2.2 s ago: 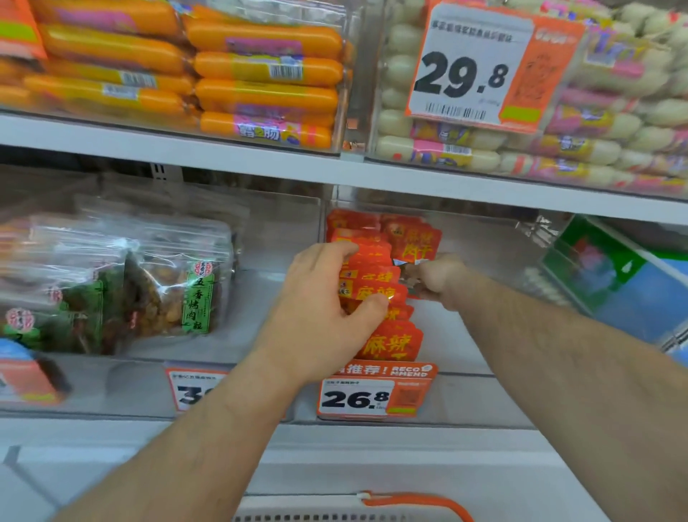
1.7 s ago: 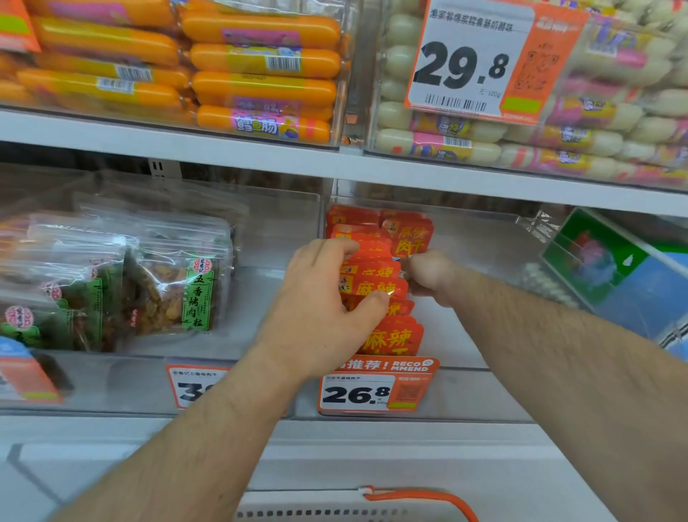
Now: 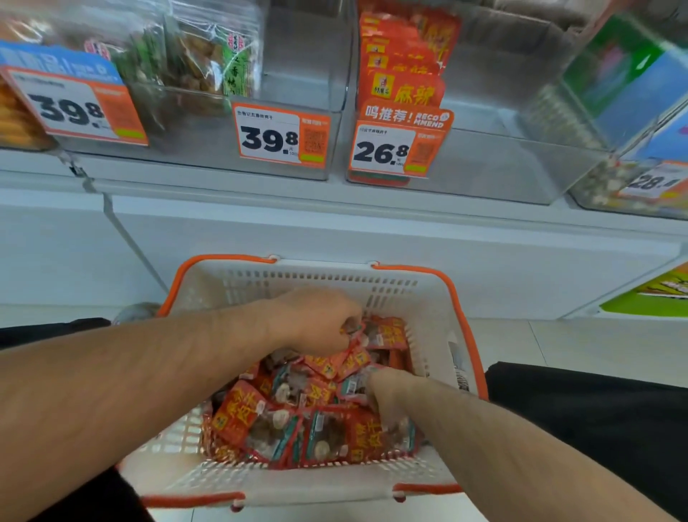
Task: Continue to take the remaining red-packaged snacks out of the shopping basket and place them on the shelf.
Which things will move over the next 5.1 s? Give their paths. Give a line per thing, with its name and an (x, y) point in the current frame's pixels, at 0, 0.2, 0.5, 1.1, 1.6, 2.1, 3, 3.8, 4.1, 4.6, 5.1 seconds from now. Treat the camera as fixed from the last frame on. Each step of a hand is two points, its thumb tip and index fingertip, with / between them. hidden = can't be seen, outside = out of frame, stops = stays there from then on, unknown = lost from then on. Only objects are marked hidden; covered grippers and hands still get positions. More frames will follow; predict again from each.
red snack packet: hidden (362, 330) (373, 283) (466, 135) (465, 57) (437, 64) (444, 44) stops
red snack packet: hidden hidden hidden hidden hidden hidden hidden (361, 380) (361, 379) (380, 280) (383, 215)
left hand: (349, 332)/(355, 327) (349, 330)/(351, 318) (353, 283)/(350, 264) (412, 22)/(392, 8) (439, 87)/(392, 3) (434, 80)/(389, 5) (419, 66)/outside (328, 319)/(316, 321) (337, 321)/(323, 324) (369, 316)/(374, 267) (378, 235)/(387, 226)

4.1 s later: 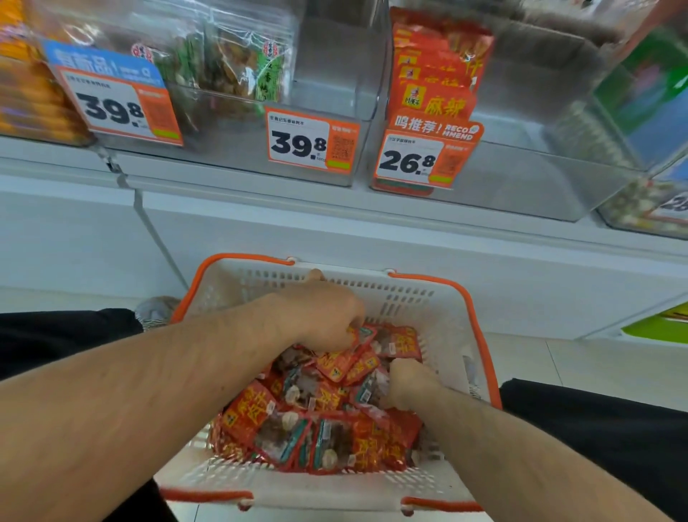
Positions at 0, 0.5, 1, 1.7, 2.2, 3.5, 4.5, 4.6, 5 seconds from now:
red snack packet: (372, 387) (399, 289) (409, 224) (564, 69) (474, 77) (478, 61) stops
left hand: (353, 327)/(340, 329) (386, 324)/(393, 276) (401, 244)/(410, 236) (471, 85)/(424, 14) (462, 99)/(427, 18) (443, 98)/(436, 60) (355, 343)/(354, 349) (350, 347)/(355, 349) (365, 338)/(367, 333)
right hand: (382, 401)/(398, 393) (402, 290)/(415, 297) (417, 221)/(416, 229) (560, 76)/(573, 79) (468, 88)/(477, 89) (507, 70)/(501, 77) unknown

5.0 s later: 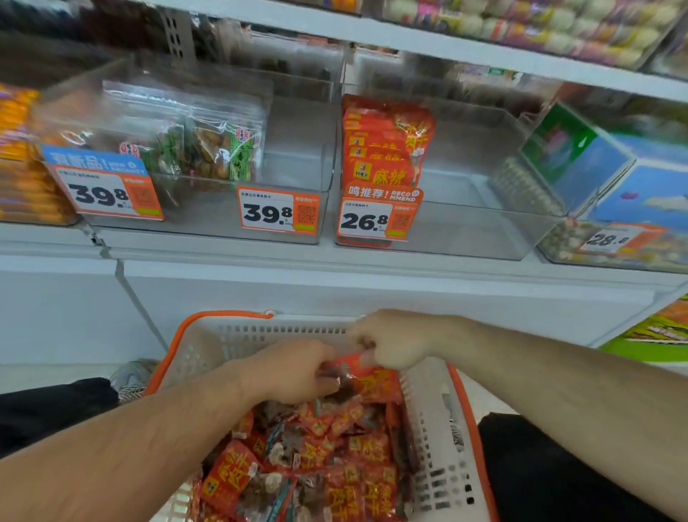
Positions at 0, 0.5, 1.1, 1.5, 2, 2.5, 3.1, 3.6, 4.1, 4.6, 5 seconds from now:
red snack packet: (350, 363) (377, 267) (468, 151) (431, 148) (416, 153) (415, 153) (416, 139) stops
red snack packet: hidden hidden hidden hidden hidden hidden hidden hidden (320, 412) (368, 353) (377, 334)
left hand: (340, 385)/(342, 379) (353, 279)/(364, 275) (393, 157)/(364, 115) (404, 178)/(362, 107) (402, 178)/(359, 109) (402, 174)/(360, 109) (401, 181)/(386, 121) (337, 376)/(341, 363) (330, 368)/(329, 352) (357, 364)/(358, 320) (370, 333)/(367, 328)
right hand: (360, 360)/(366, 354) (381, 270)/(381, 273) (471, 150)/(475, 158) (431, 160)/(437, 158) (409, 164)/(409, 168) (406, 164)/(414, 171) (437, 162)/(439, 163) (355, 378)/(346, 380) (325, 406)/(330, 407) (382, 344)/(382, 345) (377, 301)/(366, 277)

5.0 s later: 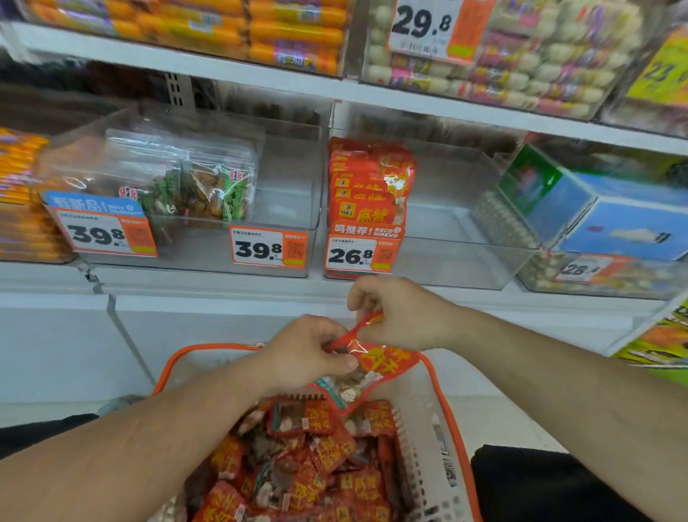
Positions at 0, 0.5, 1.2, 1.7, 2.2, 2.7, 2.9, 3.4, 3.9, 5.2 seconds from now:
red snack packet: (363, 366) (398, 265) (422, 186) (399, 190) (398, 191) (398, 182) stops
red snack packet: hidden hidden hidden hidden hidden hidden hidden (334, 446) (349, 429) (387, 246)
left hand: (357, 366)/(354, 360) (382, 245)/(383, 244) (382, 239)/(345, 162) (382, 237)/(343, 160) (385, 237)/(345, 160) (379, 224)/(345, 150) (352, 299)/(354, 254) (306, 409)/(296, 405) (309, 402)/(308, 396) (360, 205)/(353, 208)
right hand: (363, 333)/(352, 311) (389, 252)/(387, 262) (418, 186)/(427, 187) (391, 190)/(397, 193) (392, 194)/(397, 200) (423, 184)/(426, 172) (391, 250)/(389, 242) (342, 424)/(348, 427) (355, 416)/(358, 418) (388, 245)/(381, 255)

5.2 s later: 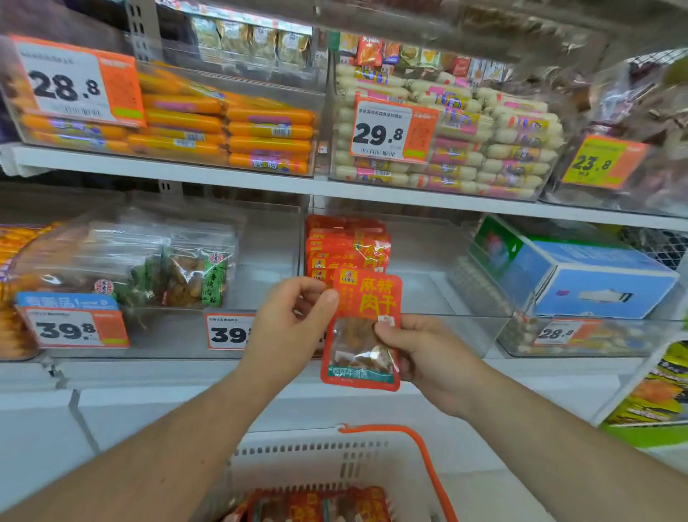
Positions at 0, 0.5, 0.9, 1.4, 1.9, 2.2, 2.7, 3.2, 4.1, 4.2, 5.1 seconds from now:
red snack packet: (362, 329) (405, 259) (380, 270) (379, 276) (379, 279) (380, 270) stops
left hand: (333, 291)/(327, 293) (359, 312)/(315, 241) (359, 315)/(317, 246) (358, 315)/(317, 247) (359, 315)/(318, 247) (358, 315)/(317, 247) (358, 317)/(318, 249) (335, 327)/(331, 277) (266, 512)/outside (259, 518)/(291, 515) (336, 440)/(343, 427)
right hand: (362, 329)/(358, 336) (407, 260)/(412, 264) (380, 274)/(381, 275) (379, 281)/(382, 285) (381, 306)/(387, 302) (375, 285)/(383, 286) (375, 295)/(386, 290) (369, 282)/(372, 276) outside outside (340, 364)/(349, 342)

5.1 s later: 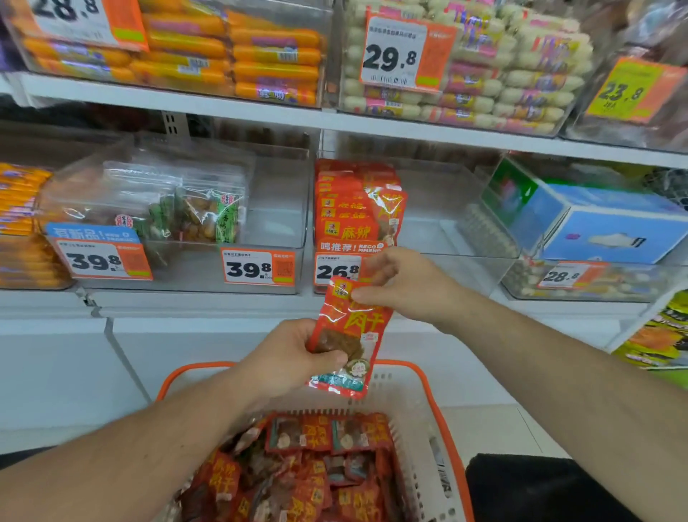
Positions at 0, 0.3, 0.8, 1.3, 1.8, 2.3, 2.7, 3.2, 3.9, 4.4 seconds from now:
red snack packet: (348, 338) (376, 270) (428, 200) (390, 217) (389, 218) (389, 227) (390, 235) stops
red snack packet: hidden hidden hidden hidden hidden hidden hidden (298, 488) (294, 504) (321, 400)
left hand: (343, 361)/(349, 349) (378, 285)/(377, 276) (368, 255)/(312, 182) (364, 256)/(312, 179) (363, 257)/(312, 179) (364, 256)/(313, 180) (367, 257)/(317, 183) (303, 396)/(315, 345) (305, 417)/(319, 377) (320, 415)/(318, 372)
right hand: (347, 293)/(355, 274) (369, 281)/(367, 283) (421, 208)/(436, 211) (383, 231)/(386, 229) (386, 245)/(391, 243) (384, 250)/(399, 247) (401, 213)/(411, 214) (321, 348)/(322, 347) (287, 515)/(316, 480) (337, 399)/(345, 391)

